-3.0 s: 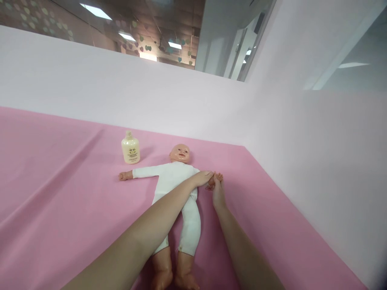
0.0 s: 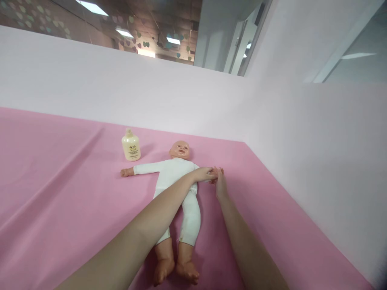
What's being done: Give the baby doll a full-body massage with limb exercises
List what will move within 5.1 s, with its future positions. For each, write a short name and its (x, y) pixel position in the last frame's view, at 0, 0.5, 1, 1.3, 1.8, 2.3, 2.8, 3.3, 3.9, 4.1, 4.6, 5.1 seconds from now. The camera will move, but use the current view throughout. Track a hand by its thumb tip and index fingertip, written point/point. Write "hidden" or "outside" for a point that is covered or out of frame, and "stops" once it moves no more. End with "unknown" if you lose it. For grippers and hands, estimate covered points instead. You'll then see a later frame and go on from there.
left hand: (217, 177)/(214, 177) (215, 181)/(214, 177) (215, 179)/(214, 178) (217, 177)/(214, 179) (218, 176)/(214, 178) (215, 167)/(214, 176) (217, 176)/(218, 168) (217, 170)/(217, 169) (218, 171)/(222, 167) (218, 172)/(222, 168) (218, 174)/(219, 170) (216, 178)/(219, 172)
right hand: (218, 166)/(212, 169) (217, 167)/(214, 172) (218, 166)/(212, 173) (218, 166)/(211, 170) (219, 166)/(212, 168) (213, 168)/(211, 170) (220, 166)/(215, 163) (221, 166)/(215, 164) (222, 166)/(215, 166) (223, 166)/(215, 165) (217, 167)/(216, 164) (222, 167)/(219, 164)

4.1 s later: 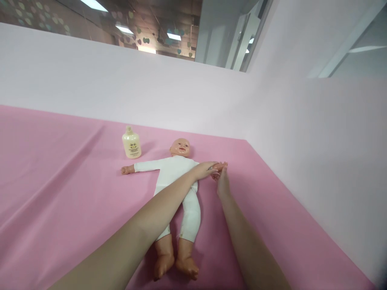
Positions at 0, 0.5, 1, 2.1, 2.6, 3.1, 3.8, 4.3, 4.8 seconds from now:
left hand: (219, 170)/(222, 166) (218, 172)/(220, 168) (217, 176)/(220, 170) (210, 174)/(215, 168) (207, 176)/(213, 167) (209, 176)/(213, 165) (158, 163)/(162, 160) (142, 165)/(136, 161) (134, 155)/(135, 154)
right hand: (224, 164)/(216, 163) (218, 164)/(217, 162) (223, 164)/(220, 161) (223, 166)/(224, 167) (218, 169)/(228, 166) unknown

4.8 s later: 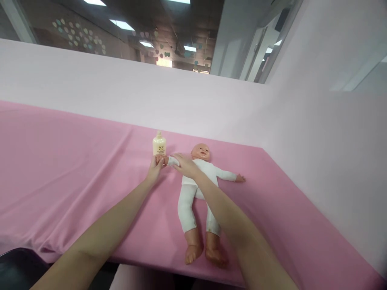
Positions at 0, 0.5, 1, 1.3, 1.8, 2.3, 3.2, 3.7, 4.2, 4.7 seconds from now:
left hand: (164, 157)/(163, 156) (179, 169)/(179, 164) (178, 170)/(178, 162) (178, 169)/(179, 161) (179, 170)/(179, 162) (171, 163)/(177, 163) (170, 161)/(174, 163) (176, 164)/(177, 167) (177, 166)/(175, 161) (177, 168)/(177, 161)
right hand: (174, 165)/(170, 156) (174, 171)/(170, 165) (173, 172)/(173, 172) (174, 172)/(172, 170) (173, 172)/(172, 171) (169, 171)/(173, 170) (169, 171)/(171, 168) (169, 175)/(172, 171) (172, 171)/(172, 167) (175, 171)/(173, 167)

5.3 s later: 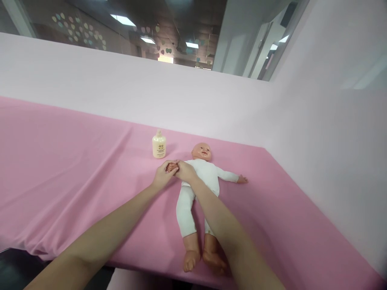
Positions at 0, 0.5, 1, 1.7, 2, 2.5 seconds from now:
left hand: (177, 168)/(176, 163) (172, 171)/(173, 174) (161, 160)/(160, 164) (172, 162)/(172, 163) (161, 158)/(160, 161) (156, 162)/(156, 163)
right hand: (174, 171)/(172, 164) (172, 175)/(172, 169) (170, 176)/(170, 168) (172, 170)/(170, 157) (173, 174)/(172, 162) (201, 213)/(180, 207)

